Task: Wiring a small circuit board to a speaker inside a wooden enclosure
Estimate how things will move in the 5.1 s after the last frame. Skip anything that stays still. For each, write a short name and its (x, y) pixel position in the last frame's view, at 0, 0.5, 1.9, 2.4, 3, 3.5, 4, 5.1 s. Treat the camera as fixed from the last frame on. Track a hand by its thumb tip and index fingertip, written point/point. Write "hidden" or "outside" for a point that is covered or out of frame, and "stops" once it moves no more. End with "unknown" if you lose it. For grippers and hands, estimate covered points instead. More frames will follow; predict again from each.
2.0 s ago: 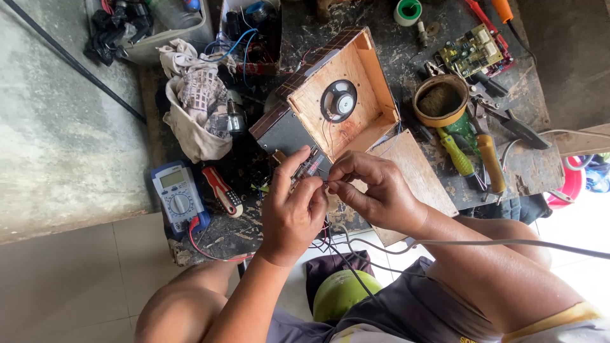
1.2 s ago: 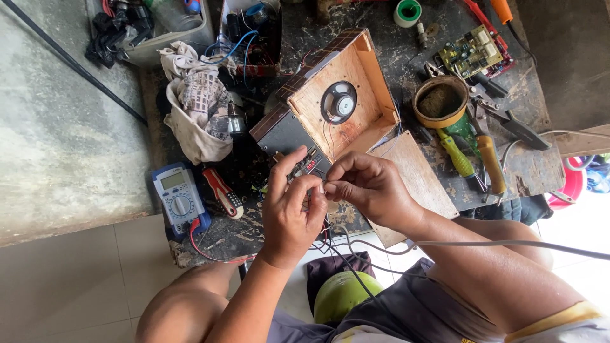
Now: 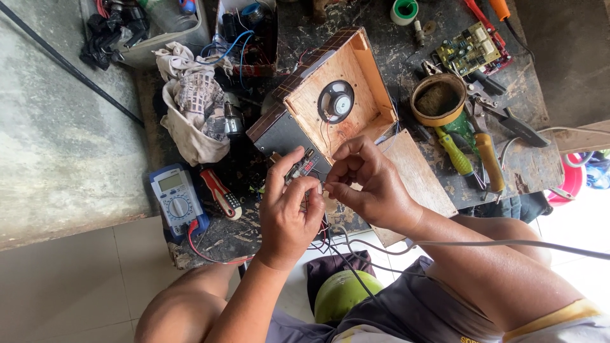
small green circuit board with wires: (302, 166) (301, 165) (298, 184) (291, 215) (314, 220) (318, 234) (327, 237) (324, 270)
left hand: (315, 187)/(318, 190) (314, 187)/(317, 190) (304, 202)/(313, 201) (290, 224)/(287, 198) (309, 225)/(307, 197) (319, 248)/(316, 204) (324, 249)/(322, 198) (319, 285)/(318, 239)
right hand: (329, 188)/(335, 155) (328, 188)/(335, 155) (354, 188)/(362, 172) (370, 249)/(375, 234) (361, 265)/(361, 257) (357, 264)/(354, 253) (333, 259)/(332, 250) (367, 280)/(367, 267)

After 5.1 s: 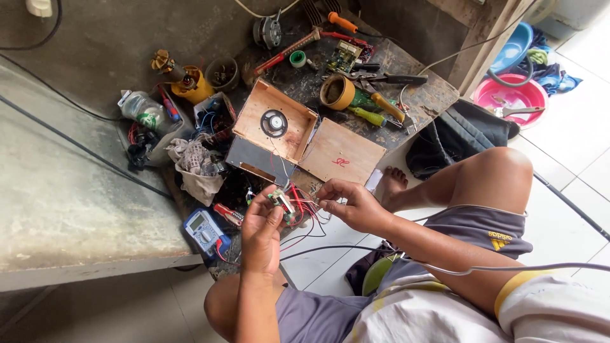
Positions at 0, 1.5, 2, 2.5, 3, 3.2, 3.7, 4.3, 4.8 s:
small green circuit board with wires: (283, 203) (297, 201) (300, 203) (307, 207) (303, 204) stops
left hand: (279, 208)/(272, 188) (294, 205)/(289, 189) (293, 205)/(294, 187) (307, 211)/(302, 192) (303, 209)/(298, 190) (305, 211)/(300, 192) (306, 212)/(300, 192) (303, 211)/(297, 191) (299, 208)/(298, 188)

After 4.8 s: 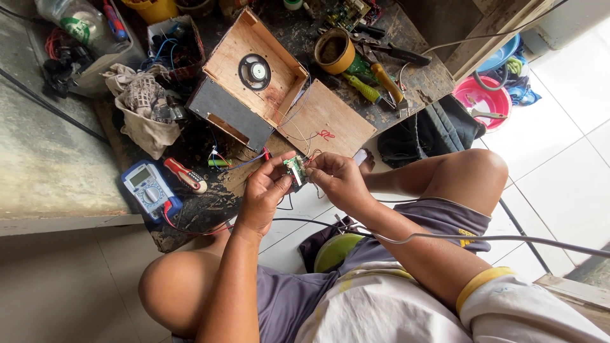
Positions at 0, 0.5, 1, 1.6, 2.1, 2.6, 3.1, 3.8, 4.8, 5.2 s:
small green circuit board with wires: (295, 171) (295, 169) (297, 169) (297, 170) (297, 170) (297, 170) (290, 171) (296, 183) stops
thin pale wire: hidden hidden hidden hidden hidden hidden hidden (293, 152) (266, 132) (276, 125)
left hand: (292, 176)/(293, 152) (292, 175)/(294, 152) (293, 176)/(296, 152) (294, 177)/(296, 153) (293, 176)/(295, 153) (294, 176)/(296, 154) (288, 177)/(288, 154) (297, 191)/(297, 168) (299, 196)/(301, 171) (300, 197)/(302, 170)
right hand: (308, 174)/(307, 173) (307, 173)/(307, 171) (310, 173)/(309, 172) (308, 173)/(307, 171) (308, 174)/(307, 172) (309, 170)/(307, 171) (313, 169)/(311, 166) (291, 133)/(288, 125) (271, 128)/(267, 116) (287, 112)/(287, 106)

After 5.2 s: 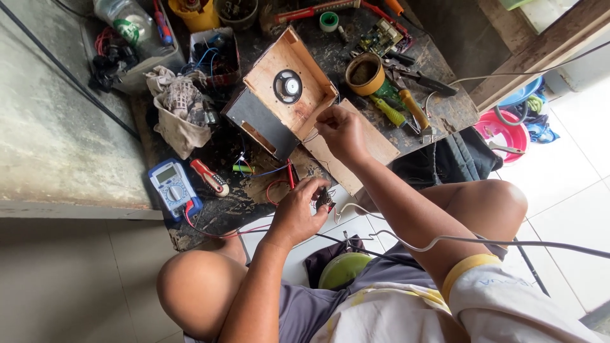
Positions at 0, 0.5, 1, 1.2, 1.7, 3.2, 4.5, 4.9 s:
small green circuit board with wires: (323, 198) (317, 198) (303, 201) (298, 203) (274, 195) (298, 172) (273, 192) (280, 201)
thin pale wire: (310, 137) (333, 128) (335, 129) (326, 134) (300, 150) (317, 142) (304, 133) (319, 123)
left hand: (324, 208)/(329, 183) (317, 211)/(321, 185) (303, 213)/(306, 189) (301, 217)/(303, 191) (279, 206)/(274, 182) (299, 181)/(292, 159) (272, 201)/(274, 178) (269, 200)/(267, 185)
right hand: (319, 126)/(319, 120) (364, 98)/(367, 95) (373, 88)/(377, 92) (361, 84)/(366, 89) (324, 102)/(328, 100) (455, 197)/(459, 189) (336, 115)/(332, 111) (359, 121)/(355, 115)

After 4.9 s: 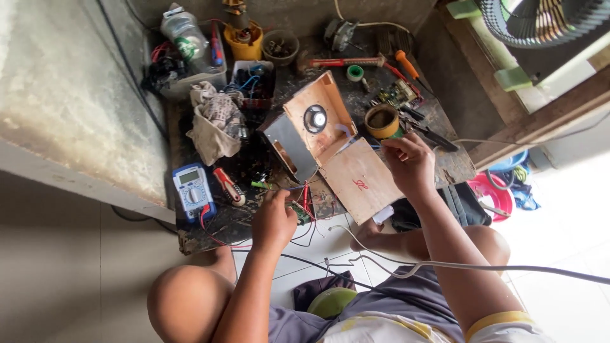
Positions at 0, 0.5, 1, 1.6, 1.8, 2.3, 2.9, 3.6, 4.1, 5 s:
thin pale wire: (353, 146) (351, 202) (344, 230) (350, 230) (342, 225) (359, 220) (356, 221) (342, 212) (349, 208) (346, 215)
left hand: (289, 211)/(288, 196) (328, 191)/(335, 187) (313, 194)/(323, 193) (337, 238)/(342, 244) (326, 219)/(334, 219) (341, 214)/(350, 222) (348, 228)/(352, 229) (338, 218)/(342, 215) (344, 211)/(346, 209) (341, 209)/(344, 209)
right hand: (384, 150)/(382, 144) (367, 204)/(366, 208) (351, 247)/(355, 254) (359, 212)/(358, 217) (348, 229)/(345, 232) (355, 229)/(352, 229) (357, 223)/(355, 221) (343, 212)/(340, 210) (349, 209)/(347, 208) (338, 221)/(341, 208)

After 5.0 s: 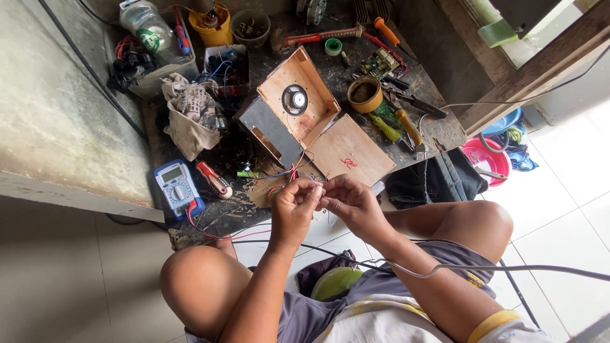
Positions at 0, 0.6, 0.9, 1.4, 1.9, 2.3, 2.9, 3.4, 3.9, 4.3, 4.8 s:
left hand: (318, 189)/(321, 189) (304, 186)/(309, 186) (326, 201)/(330, 203) (311, 189)/(318, 186) (318, 191)/(326, 191) (322, 197)/(326, 199) (314, 185)/(321, 185) (328, 195)/(331, 197) (322, 192)/(327, 195) (323, 197)/(329, 199) (327, 203)/(327, 202)
right hand: (316, 202)/(318, 189) (332, 199)/(328, 197) (335, 189)/(332, 187) (327, 209)/(319, 208) (332, 203)/(326, 201) (329, 193)/(325, 188) (326, 197)/(323, 197) (325, 191)/(325, 189) (321, 189)/(319, 189) (326, 196)/(324, 192) (327, 201)/(324, 198)

